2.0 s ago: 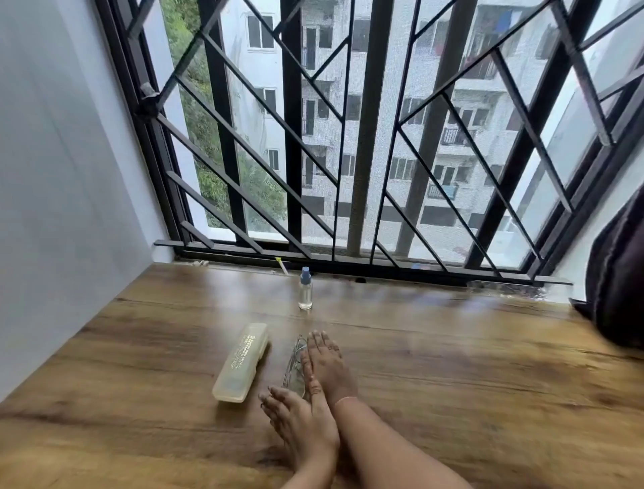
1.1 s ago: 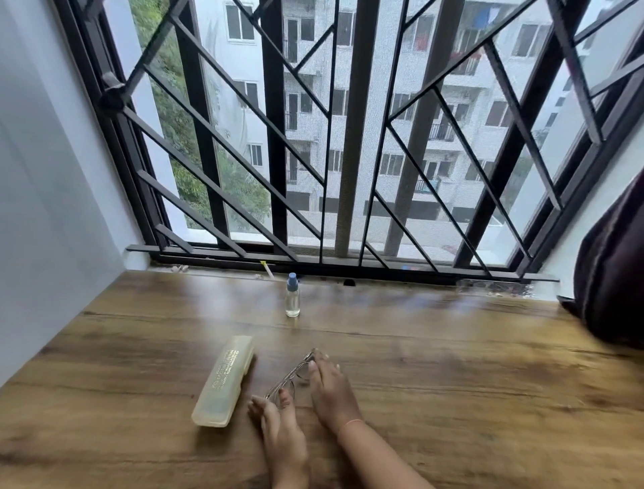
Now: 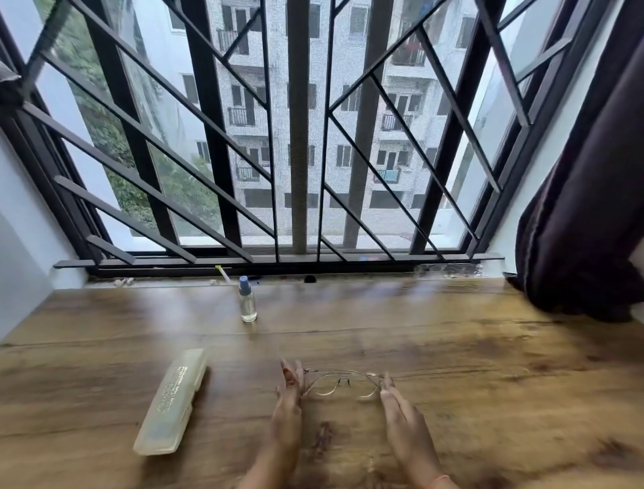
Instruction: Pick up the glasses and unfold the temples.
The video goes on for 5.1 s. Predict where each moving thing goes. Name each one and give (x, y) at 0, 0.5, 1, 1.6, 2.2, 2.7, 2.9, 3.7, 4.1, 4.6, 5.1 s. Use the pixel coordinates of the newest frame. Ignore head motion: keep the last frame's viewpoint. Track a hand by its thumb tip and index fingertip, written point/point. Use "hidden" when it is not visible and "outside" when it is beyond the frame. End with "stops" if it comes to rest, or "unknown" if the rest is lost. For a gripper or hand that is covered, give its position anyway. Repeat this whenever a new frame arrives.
thin metal-framed glasses: (343, 382) (342, 385) (341, 383) (339, 382) (333, 380) (368, 371) (368, 376) (348, 392) stops
left hand: (286, 367)/(285, 355) (290, 372)/(285, 359) (293, 370)/(286, 360) (287, 383)/(294, 365) (285, 387)/(288, 366) (330, 396)/(320, 360) (335, 394)/(335, 370) (315, 391)/(324, 386) (316, 383)/(326, 376) (316, 386)/(324, 376) (312, 384)/(321, 376)
right hand: (382, 392)/(383, 370) (380, 393)/(378, 371) (381, 392)/(379, 372) (358, 393)/(360, 386) (342, 400)/(347, 394) (359, 378)/(365, 368) (363, 385)/(367, 375) (383, 381)/(375, 370) stops

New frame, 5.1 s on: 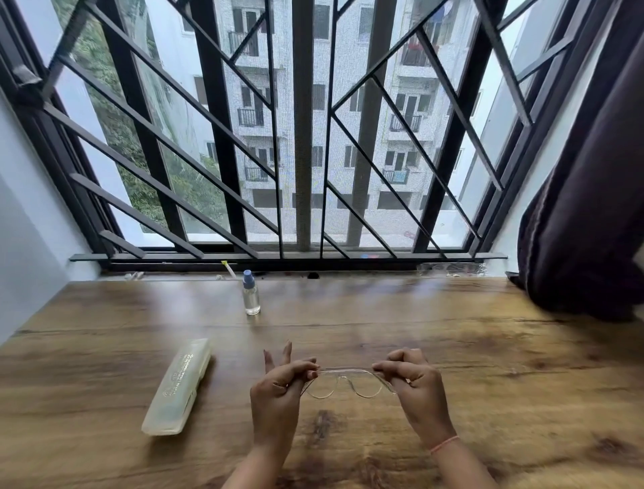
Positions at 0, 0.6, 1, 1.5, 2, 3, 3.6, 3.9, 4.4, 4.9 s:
thin metal-framed glasses: (344, 379) (340, 379) (331, 371) (319, 383) (329, 379) (344, 387) (351, 381) (363, 358) (359, 359) (377, 388)
left hand: (310, 373)/(318, 365) (299, 370)/(305, 361) (295, 368)/(294, 360) (299, 375)/(302, 364) (298, 368)/(302, 357) (290, 364)/(294, 355) (295, 359)/(298, 348) (327, 368)/(324, 361) (362, 378)/(375, 369) (334, 373)/(341, 370)
right hand: (379, 377)/(373, 366) (375, 381)/(368, 369) (347, 366)/(344, 358) (325, 378)/(332, 383) (345, 359)/(346, 349) (389, 386)/(390, 366) (390, 375)/(392, 367) (390, 366)/(394, 361) (359, 380)/(359, 376) (411, 350)/(407, 339)

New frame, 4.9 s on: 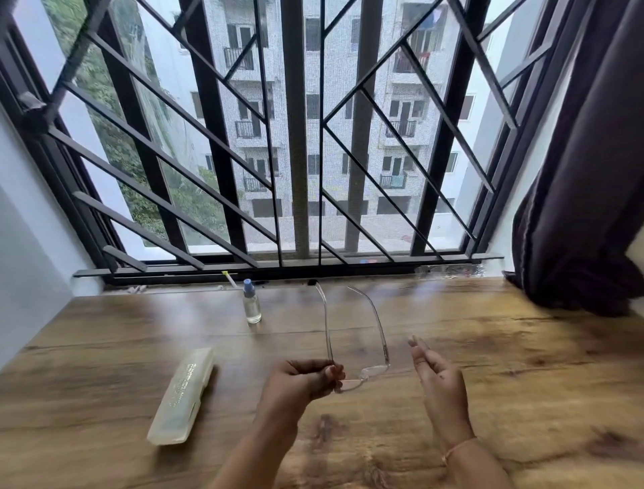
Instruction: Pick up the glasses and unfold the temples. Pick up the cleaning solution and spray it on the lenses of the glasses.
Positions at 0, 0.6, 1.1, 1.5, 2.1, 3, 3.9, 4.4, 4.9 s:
thin metal-framed glasses: (358, 374) (356, 387) (343, 378) (340, 365) (340, 360) stops
small clear spray bottle with blue top: (252, 302) (252, 302) (252, 302) (252, 302) (252, 302) (247, 300) (340, 297) (424, 363) (428, 367)
left hand: (334, 376)/(340, 372) (310, 378)/(317, 372) (301, 366)/(301, 362) (300, 355)/(300, 351) (301, 347)/(302, 342) (258, 322)/(233, 301) (349, 332)/(359, 301) (418, 398)/(436, 369) (424, 405)/(427, 361)
right hand: (409, 351)/(405, 341) (399, 365)/(391, 362) (382, 357)/(376, 359) (374, 346)/(369, 350) (375, 345)/(372, 346) (287, 311)/(282, 299) (347, 323)/(332, 305) (430, 390)/(410, 363) (425, 384)/(418, 361)

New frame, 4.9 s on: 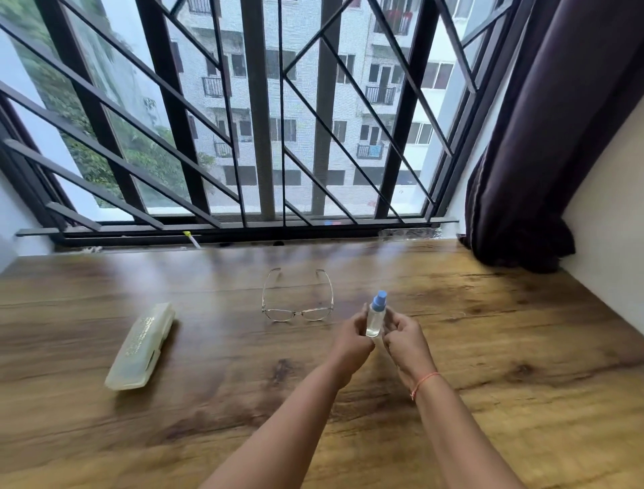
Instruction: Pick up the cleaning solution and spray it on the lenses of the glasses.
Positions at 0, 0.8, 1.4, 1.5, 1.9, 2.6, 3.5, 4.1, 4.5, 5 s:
thin metal-framed glasses: (298, 312) (298, 312) (294, 311) (294, 310) (291, 290) (294, 249) (304, 185) (302, 190) (298, 194) (297, 196)
small clear spray bottle with blue top: (376, 315) (375, 316) (375, 316) (375, 316) (375, 316) (375, 316) (377, 311) (362, 259) (387, 255) (374, 225)
left hand: (370, 347)/(376, 309) (251, 326)/(257, 301) (262, 319)/(261, 303) (263, 318)/(262, 304) (257, 293)/(256, 280) (258, 250)/(260, 239) (258, 180)/(257, 172) (258, 184)/(258, 177) (254, 188)/(255, 181) (253, 190)/(256, 184)
right hand: (372, 329)/(367, 309) (340, 327)/(335, 298) (338, 325)/(331, 295) (339, 326)/(331, 295) (330, 294)/(324, 294) (339, 248)/(328, 244) (361, 320)/(386, 295) (358, 256)/(342, 244) (381, 238)/(368, 253) (336, 241)/(388, 163)

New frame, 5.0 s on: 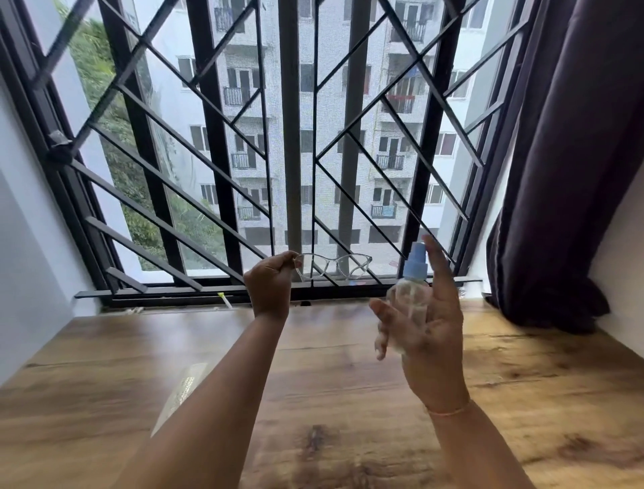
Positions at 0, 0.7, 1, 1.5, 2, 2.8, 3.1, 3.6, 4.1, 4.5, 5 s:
thin metal-framed glasses: (334, 263) (332, 258) (333, 261) (338, 255) (337, 256) (335, 262) (334, 263) (333, 262) (337, 269) (335, 280) (337, 285)
small clear spray bottle with blue top: (412, 290) (351, 282) (352, 285) (406, 287) (421, 289) (435, 361) (435, 375) (436, 376) (426, 371) stops
left hand: (294, 257)/(297, 252) (300, 253)/(300, 247) (298, 254)/(298, 248) (299, 250)/(298, 244) (296, 251)/(296, 244) (293, 257)/(293, 250) (294, 258)/(296, 251) (293, 258)/(294, 250) (294, 263)/(296, 256) (292, 271)/(294, 264) (295, 295)/(298, 270)
right hand: (378, 304)/(419, 239) (345, 300)/(353, 238) (349, 300)/(358, 241) (397, 304)/(414, 244) (404, 284)/(446, 239) (423, 369)/(432, 358) (428, 380)/(432, 369) (429, 383)/(435, 367) (414, 279)/(401, 279) (387, 259)/(380, 282) (382, 273)/(381, 285)

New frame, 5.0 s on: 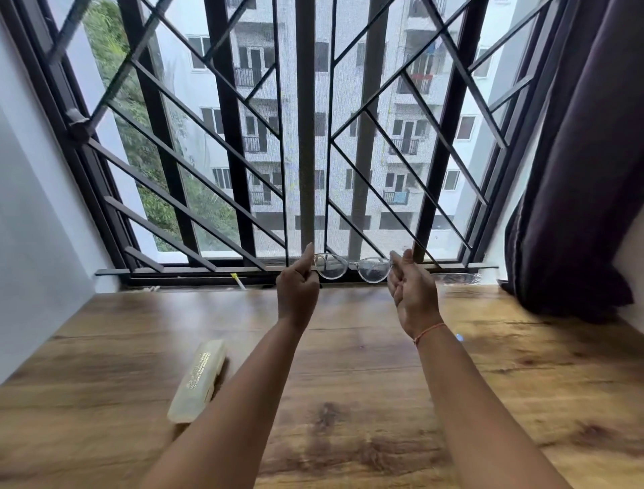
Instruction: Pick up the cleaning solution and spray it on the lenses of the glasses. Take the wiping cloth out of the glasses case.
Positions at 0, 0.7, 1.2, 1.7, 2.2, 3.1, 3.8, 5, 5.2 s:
thin metal-framed glasses: (352, 266) (349, 347) (349, 362) stops
pale yellow plastic glasses case: (198, 380) (198, 380) (198, 380) (198, 380) (198, 380) (219, 372) (245, 382) (237, 370) (235, 370)
left hand: (310, 275)/(313, 250) (309, 370)/(319, 334) (309, 378)/(313, 346) (316, 379)/(313, 351) (266, 367)/(263, 335) (227, 409)/(184, 370) (225, 411)/(202, 355) (228, 405)/(186, 355) (227, 407)/(185, 353)
right hand: (398, 255)/(397, 267) (389, 337)/(378, 325) (385, 344)/(375, 339) (384, 348)/(374, 340) (380, 340)/(383, 328) (248, 383)/(248, 343) (282, 400)/(282, 376) (265, 376)/(265, 368) (245, 407)/(254, 400)

